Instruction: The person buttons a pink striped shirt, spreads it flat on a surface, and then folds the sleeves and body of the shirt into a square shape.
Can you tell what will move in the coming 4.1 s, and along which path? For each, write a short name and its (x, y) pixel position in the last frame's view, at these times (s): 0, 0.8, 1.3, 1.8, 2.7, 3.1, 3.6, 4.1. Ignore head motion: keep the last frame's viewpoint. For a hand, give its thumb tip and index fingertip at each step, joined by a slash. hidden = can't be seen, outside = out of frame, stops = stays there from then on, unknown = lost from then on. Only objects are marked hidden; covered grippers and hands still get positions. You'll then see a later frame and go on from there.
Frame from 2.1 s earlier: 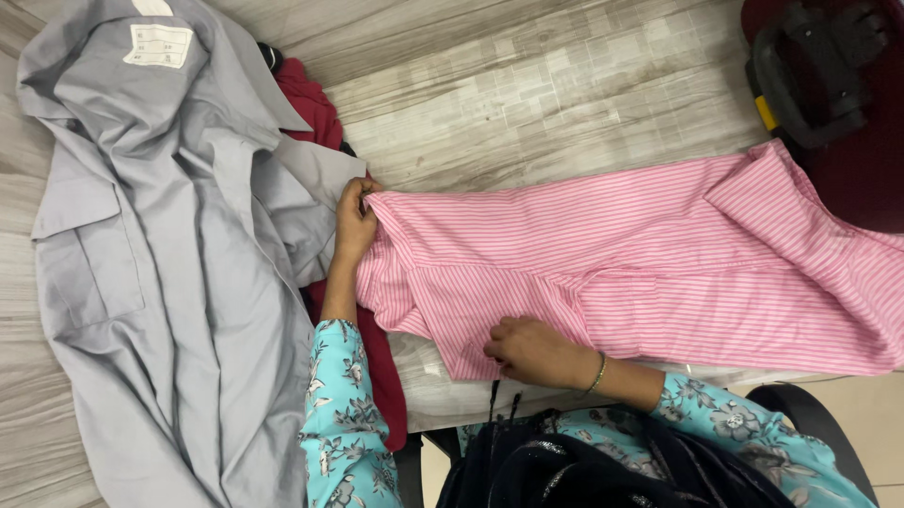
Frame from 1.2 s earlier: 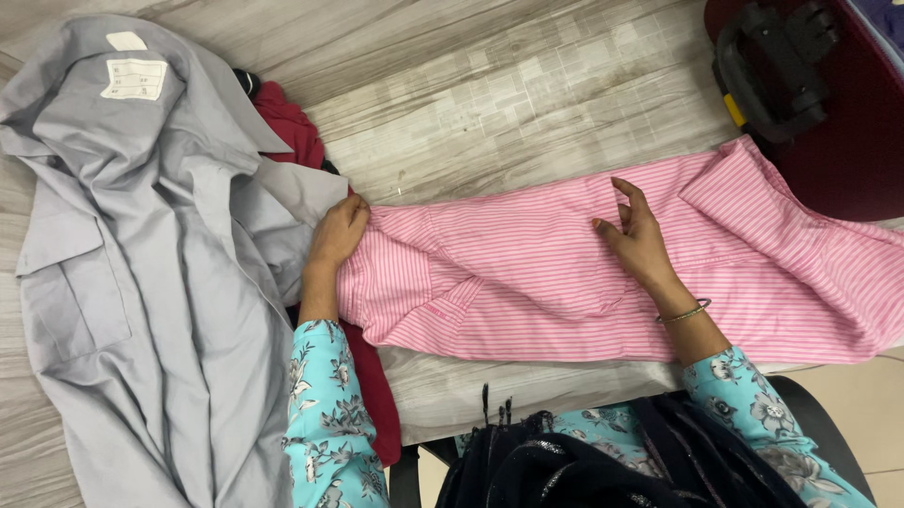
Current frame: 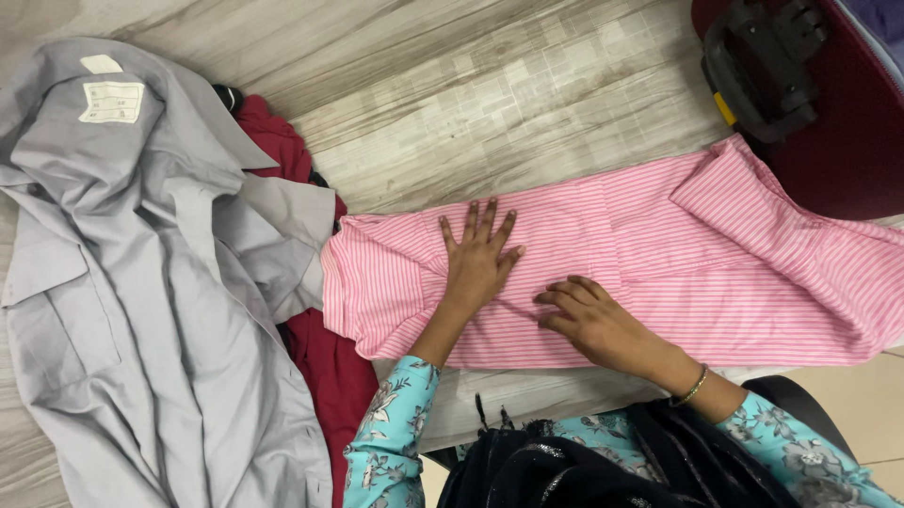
pink striped shirt: (590, 268) (593, 267) (599, 267) (538, 257) (514, 268) (466, 284) (463, 287) (523, 267)
left hand: (525, 248)/(514, 208) (523, 252)/(512, 210) (606, 265)/(582, 214) (450, 278)/(426, 235) (597, 282)/(581, 233) (482, 220)/(514, 182) (547, 184)/(550, 145) (648, 247)/(623, 198)
right hand: (561, 328)/(543, 313) (564, 341)/(558, 331) (620, 296)/(620, 286) (660, 224)/(660, 203) (661, 213)/(702, 177) (531, 230)/(532, 188) (570, 195)/(558, 154) (615, 229)/(607, 203)

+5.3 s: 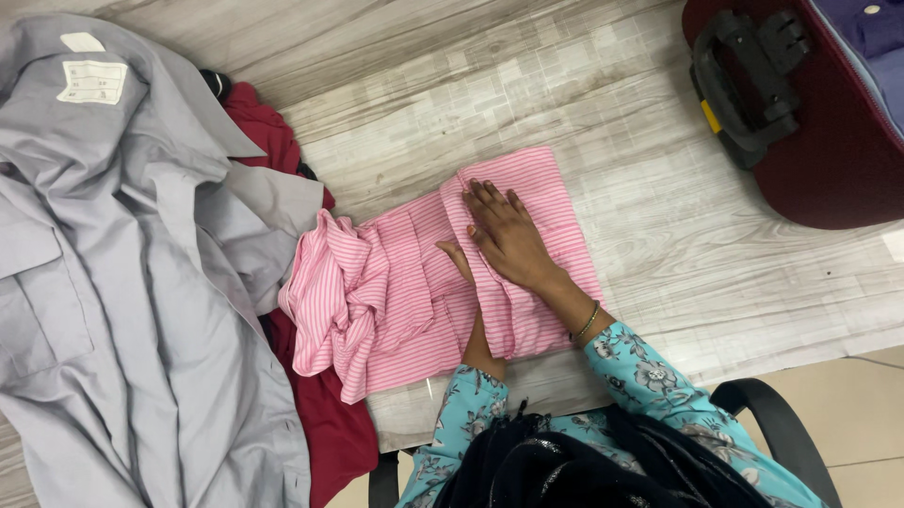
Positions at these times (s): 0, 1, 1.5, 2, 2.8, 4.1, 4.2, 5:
pink striped shirt: (445, 275) (445, 278) (453, 278) (451, 279) (526, 254) (465, 276) stops
left hand: (436, 241)/(460, 202) (440, 220)/(400, 192) (520, 263)/(488, 236) (527, 260)/(500, 226) (380, 240)/(348, 211) (573, 371)/(572, 345) (574, 368)/(575, 343) (467, 299)/(446, 292)
right hand: (470, 228)/(465, 193) (454, 261)/(450, 220) (521, 208)/(527, 174) (567, 246)/(562, 232) (716, 203)/(734, 178) (511, 348)/(499, 295) (497, 379)/(484, 320) (579, 277)/(578, 261)

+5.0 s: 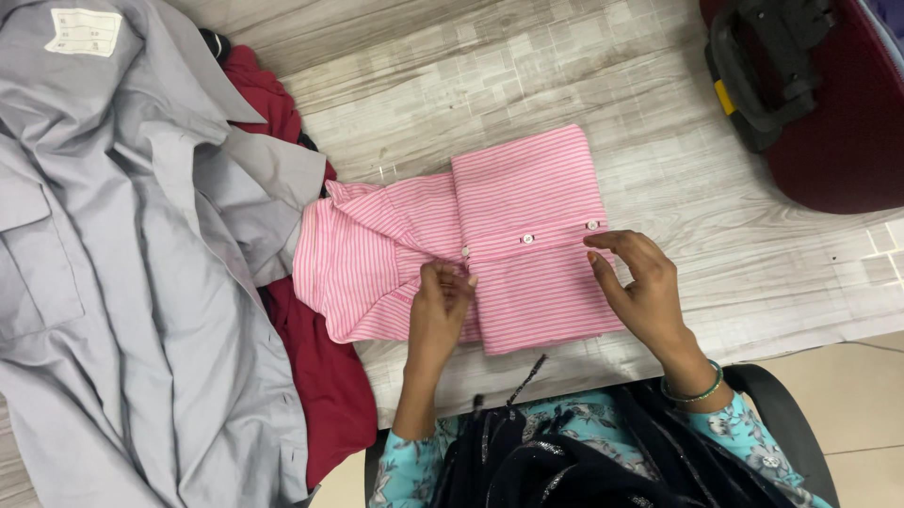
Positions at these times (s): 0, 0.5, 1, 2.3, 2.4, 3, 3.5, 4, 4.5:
pink striped shirt: (466, 251) (462, 257) (463, 263) (462, 255) (467, 251) (511, 205) (523, 216) (613, 205) (526, 216)
left hand: (472, 277)/(451, 269) (485, 259)/(476, 226) (484, 252)/(462, 212) (515, 221)/(496, 189) (519, 215)/(497, 183) (576, 215)/(558, 171) (586, 285)/(535, 230) (646, 352)/(601, 259) (572, 307)/(576, 308)
right hand: (590, 256)/(591, 239) (558, 237)/(562, 216) (546, 229)/(548, 193) (547, 119)/(556, 102) (542, 165)/(546, 133) (578, 217)/(586, 171) (645, 186)/(658, 161) (738, 184)/(718, 143) (484, 273)/(468, 237)

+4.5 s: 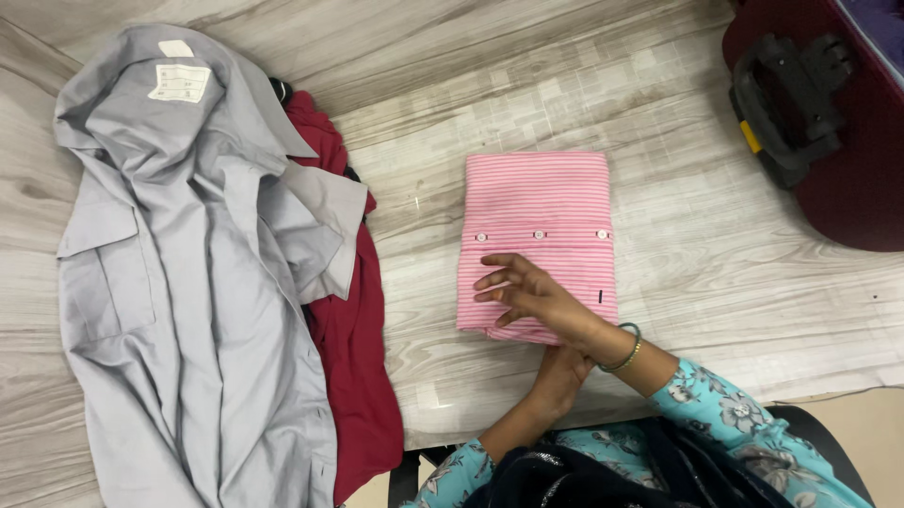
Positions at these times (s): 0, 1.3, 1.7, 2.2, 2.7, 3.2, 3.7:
pink striped shirt: (538, 243) (605, 228) (597, 229) (591, 230) (594, 228) (628, 173) outside
left hand: (584, 332)/(589, 333) (630, 403)/(645, 369) (529, 231)/(525, 205) (501, 196)/(497, 186) (505, 206)/(493, 196) (516, 179)/(480, 129) outside
right hand: (498, 295)/(483, 261) (595, 315)/(563, 272) (656, 210)/(671, 177) (677, 191)/(688, 178) (674, 199)/(709, 180) (760, 145)/(772, 111) outside

